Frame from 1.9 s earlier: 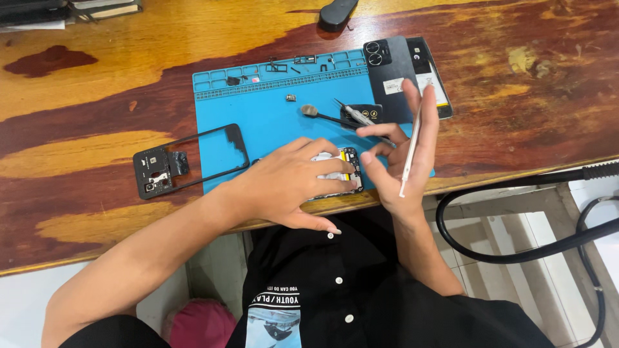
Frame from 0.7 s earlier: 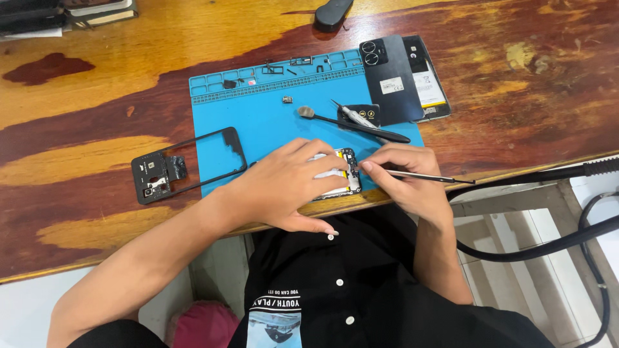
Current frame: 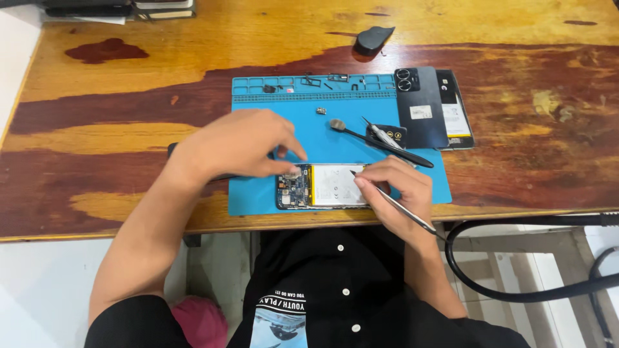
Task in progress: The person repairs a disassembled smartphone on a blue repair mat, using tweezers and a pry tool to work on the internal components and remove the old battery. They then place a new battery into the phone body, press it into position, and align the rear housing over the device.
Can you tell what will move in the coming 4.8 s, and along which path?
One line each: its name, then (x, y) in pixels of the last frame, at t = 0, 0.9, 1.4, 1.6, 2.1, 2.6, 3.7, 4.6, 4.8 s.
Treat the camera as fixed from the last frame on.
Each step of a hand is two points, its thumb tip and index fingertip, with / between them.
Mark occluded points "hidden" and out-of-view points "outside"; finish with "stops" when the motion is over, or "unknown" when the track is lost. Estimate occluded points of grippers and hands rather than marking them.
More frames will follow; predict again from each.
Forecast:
slim metal pry tool: (397, 205) (429, 201) (434, 198) (432, 198) (430, 201) (426, 203) (421, 204) (415, 207) (413, 206)
left hand: (291, 169)/(299, 158) (298, 176)/(305, 156) (290, 180)/(302, 168) (288, 182)/(302, 175) (288, 183)/(296, 175) (289, 191)/(287, 185) (289, 171)/(299, 161) (293, 189)/(299, 175) (291, 193)/(287, 187)
right hand: (361, 179)/(361, 174) (386, 180)/(381, 179) (399, 170)/(389, 178) (396, 171)/(387, 178) (387, 174)/(379, 181) (381, 176)/(373, 181) (376, 180)/(368, 185) (369, 182)/(363, 187) (368, 183)/(362, 187)

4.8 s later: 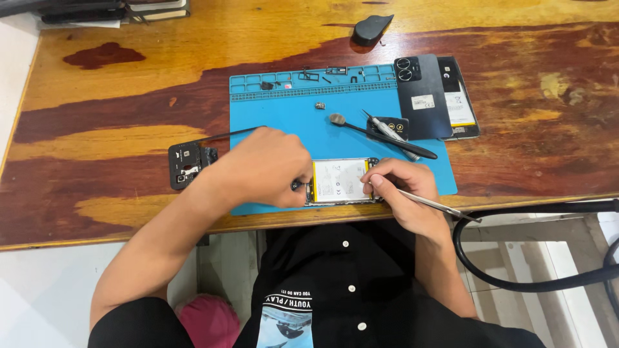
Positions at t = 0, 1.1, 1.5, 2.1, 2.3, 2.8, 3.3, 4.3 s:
left hand: (294, 191)/(291, 185) (289, 192)/(301, 172) (292, 199)/(287, 190) (304, 198)/(286, 187) (305, 193)/(290, 183) (292, 183)/(282, 184) (292, 189)/(277, 190) (295, 181)/(283, 184)

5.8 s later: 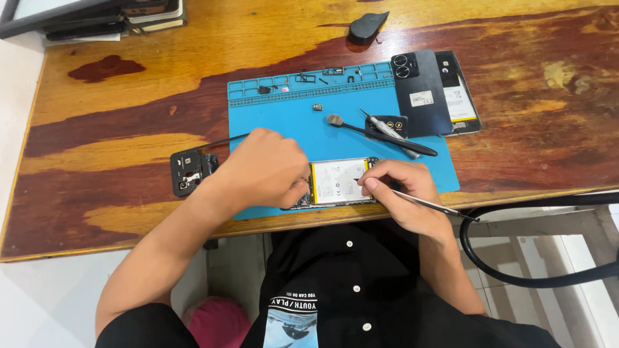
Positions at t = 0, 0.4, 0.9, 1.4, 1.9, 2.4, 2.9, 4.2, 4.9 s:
left hand: (297, 184)/(282, 182) (310, 189)/(291, 182) (295, 176)/(289, 176) (288, 168)/(288, 171) (291, 171)/(297, 174) (294, 175)/(288, 175) (297, 171)/(292, 171) (295, 178)/(288, 175) (290, 172)/(291, 173)

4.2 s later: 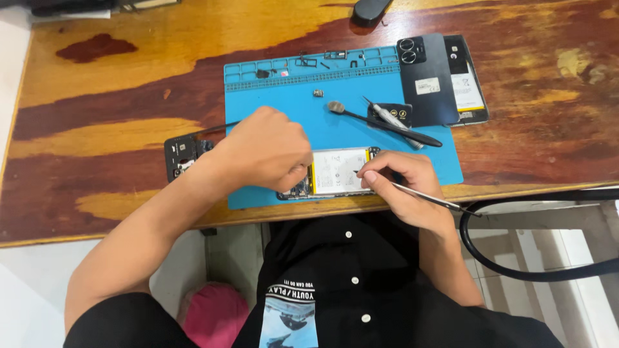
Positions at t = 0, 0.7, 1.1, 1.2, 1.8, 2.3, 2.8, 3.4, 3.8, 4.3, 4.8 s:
slim metal pry tool: (418, 193) (419, 193) (418, 193) (418, 194) (452, 177) (447, 181) (442, 177) (447, 177) (451, 174) (427, 175) (421, 175)
black phone housing frame: (209, 155) (209, 155) (209, 155) (209, 155) (209, 155) (225, 148) (275, 153) (346, 160) (350, 154) (322, 136) (308, 148)
left hand: (294, 169)/(287, 165) (289, 162)/(290, 163) (287, 161)/(290, 162) (287, 164)/(288, 164) (289, 176)/(293, 170) (259, 174)/(255, 98) (309, 181)/(320, 117) (327, 212)/(347, 118) (321, 189)/(333, 112) (290, 167)/(297, 99) (295, 136)/(294, 124)
right hand: (365, 173)/(364, 176) (366, 173)/(365, 175) (366, 173)/(364, 175) (367, 172)/(364, 175) (427, 136)/(410, 151) (409, 145)/(402, 160) (416, 141)/(393, 154) (408, 140)/(395, 155) (419, 130)/(403, 143) (387, 141)/(380, 129) (379, 144)/(376, 136)

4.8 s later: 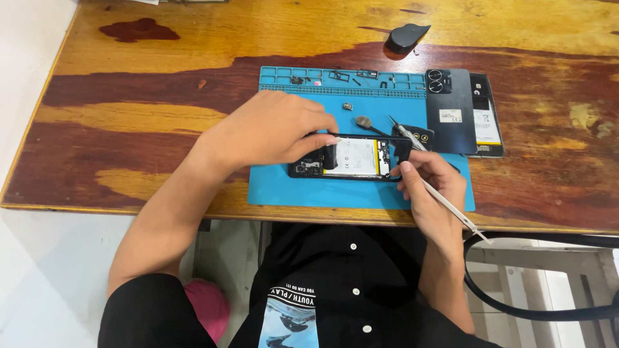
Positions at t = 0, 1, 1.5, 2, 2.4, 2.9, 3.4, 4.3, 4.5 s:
slim metal pry tool: (440, 199) (420, 191) (416, 188) (430, 195) (427, 194) (445, 201) (464, 208) (441, 196) (441, 197)
black phone housing frame: (351, 157) (347, 157) (344, 157) (347, 155) (345, 153) (346, 153) (339, 156) (365, 157) (364, 157)
opened phone body with white battery: (340, 158) (344, 157) (342, 157) (345, 156) (342, 157) (345, 156) (338, 157) (363, 156) (361, 156)
left hand: (332, 145)/(331, 134) (331, 137)/(326, 131) (328, 136)/(326, 131) (336, 192)/(338, 130) (334, 191)/(338, 131) (335, 192)/(347, 125) (344, 182)/(332, 142) (369, 187)/(352, 148) (372, 187)/(354, 148)
right hand: (403, 164)/(401, 156) (387, 163)/(398, 148) (387, 162)/(398, 145) (409, 157)/(417, 137) (405, 159)/(408, 141) (427, 157)/(403, 151) (466, 170)/(423, 155) (422, 158)/(410, 182) (421, 160)/(409, 185)

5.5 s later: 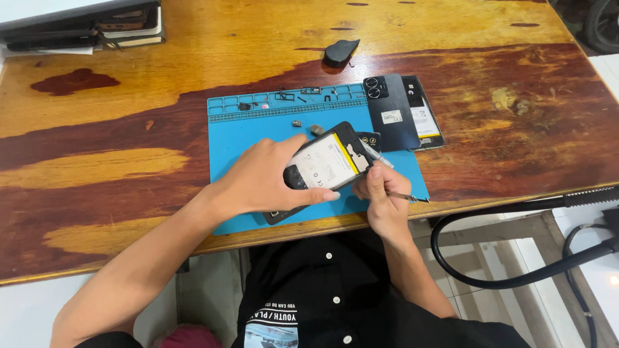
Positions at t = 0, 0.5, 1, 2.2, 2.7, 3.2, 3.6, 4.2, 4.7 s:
slim metal pry tool: (397, 195) (398, 199) (397, 193) (383, 200) (371, 216) (386, 212) (379, 219) (392, 210) (402, 207)
black phone housing frame: (314, 173) (317, 177) (316, 177) (329, 173) (326, 145) (330, 146) (325, 138) (329, 136) (331, 148)
opened phone body with white battery: (314, 171) (317, 176) (316, 175) (328, 172) (326, 143) (330, 144) (325, 136) (329, 134) (330, 145)
left hand: (331, 202)/(307, 160) (333, 205)/(303, 168) (332, 204)/(300, 166) (335, 184)/(321, 164) (312, 142)/(320, 139) (305, 136)/(319, 148) (301, 133)/(317, 138) (330, 189)/(335, 142) (324, 171)/(334, 171)
right hand: (377, 168)/(370, 193) (380, 171)/(356, 191) (380, 167)/(364, 189) (353, 177)/(341, 193) (337, 190)/(324, 192) (353, 192)/(340, 202) (347, 205)/(333, 203) (361, 193)/(341, 200) (383, 189)/(344, 203)

